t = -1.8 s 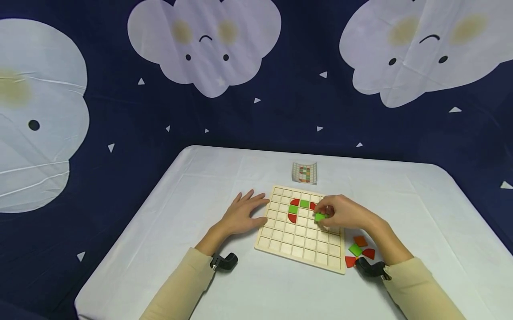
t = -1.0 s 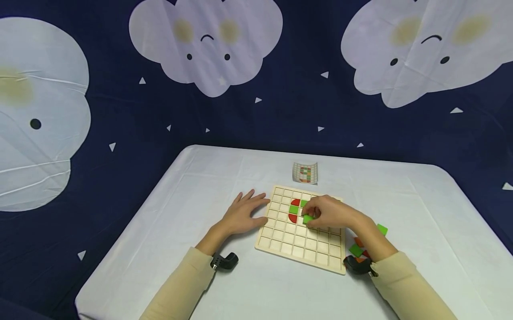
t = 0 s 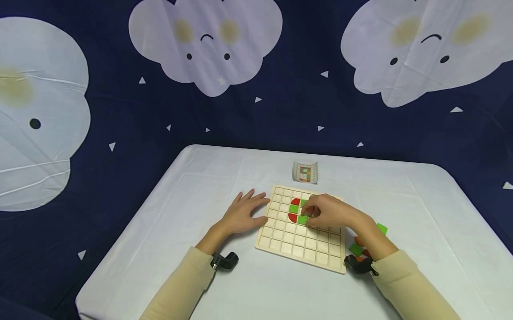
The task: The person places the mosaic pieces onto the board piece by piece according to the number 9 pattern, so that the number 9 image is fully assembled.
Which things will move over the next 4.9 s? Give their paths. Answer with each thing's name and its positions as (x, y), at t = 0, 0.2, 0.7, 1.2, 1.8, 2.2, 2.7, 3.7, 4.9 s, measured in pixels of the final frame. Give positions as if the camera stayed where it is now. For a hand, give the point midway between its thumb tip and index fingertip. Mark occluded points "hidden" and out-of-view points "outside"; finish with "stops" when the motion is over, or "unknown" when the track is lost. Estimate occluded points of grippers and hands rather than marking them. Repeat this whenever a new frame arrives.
green square tile: (382, 228) (382, 228) (382, 228) (382, 228) (382, 228) (382, 228) (382, 228) (379, 228) (363, 218)
right hand: (305, 221) (312, 220) (331, 222) (345, 227) (355, 235) (363, 232) (376, 229) (378, 229) (361, 220)

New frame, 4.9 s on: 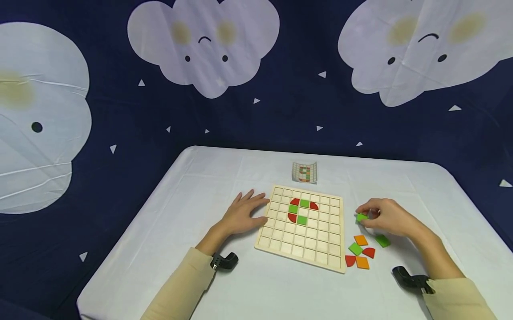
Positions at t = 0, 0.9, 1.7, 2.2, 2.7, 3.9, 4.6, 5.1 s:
green square tile: (362, 218) (336, 211) (318, 212) (312, 213) stops
right hand: (360, 219) (334, 213) (316, 213) (310, 214) (314, 213) (348, 223) (355, 230) (358, 234)

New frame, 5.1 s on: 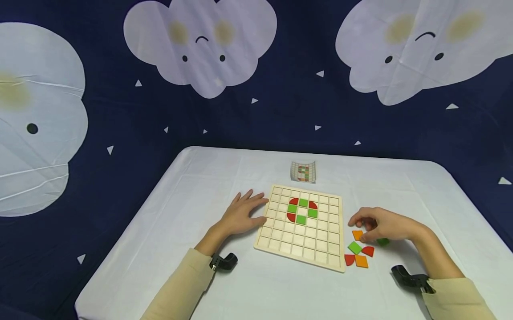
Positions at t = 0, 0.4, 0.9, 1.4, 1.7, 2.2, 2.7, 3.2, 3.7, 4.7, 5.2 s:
orange square tile: (358, 235) (357, 231) (355, 229) (346, 222) (340, 220) (328, 219) (321, 218) (313, 222) stops
right hand: (357, 233) (357, 233) (355, 231) (346, 224) (339, 222) (328, 221) (320, 222) (312, 225) (314, 224) (336, 230) (345, 236)

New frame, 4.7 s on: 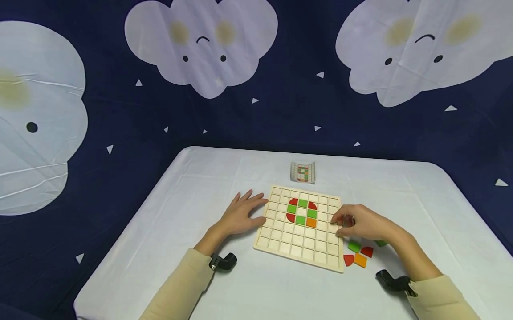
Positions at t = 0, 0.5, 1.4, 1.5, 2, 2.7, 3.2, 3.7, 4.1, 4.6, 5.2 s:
green square tile: (354, 246) (354, 246) (354, 239) (353, 237) (356, 238) (345, 229) (332, 226) (319, 228) (314, 229) (311, 232) (311, 232)
right hand: (336, 230) (344, 236) (352, 239) (352, 239) (355, 240) (343, 231) (331, 228) (318, 230) (313, 232) stops

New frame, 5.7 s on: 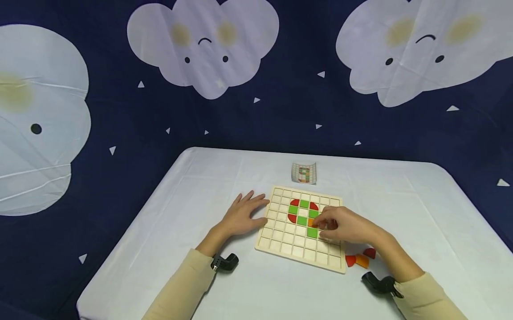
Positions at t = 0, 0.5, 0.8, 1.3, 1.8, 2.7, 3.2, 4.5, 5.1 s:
green square tile: (383, 242) (383, 242) (383, 242) (383, 242) (383, 241) (377, 231) (371, 219) (341, 220) (326, 226)
right hand: (317, 232) (338, 226) (352, 220) (373, 226) (374, 227) (377, 231) (372, 221) (341, 222) (327, 227)

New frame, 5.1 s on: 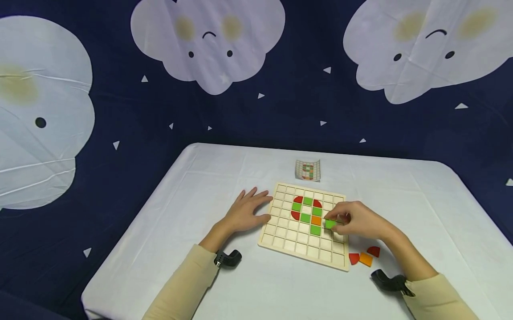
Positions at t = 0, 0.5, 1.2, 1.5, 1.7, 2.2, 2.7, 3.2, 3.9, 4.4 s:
green square tile: (330, 224) (323, 229) (316, 237) stops
right hand: (331, 225) (322, 231) (314, 239) (313, 240) (312, 241) (312, 241) (320, 237) (338, 238) (362, 252) (369, 259)

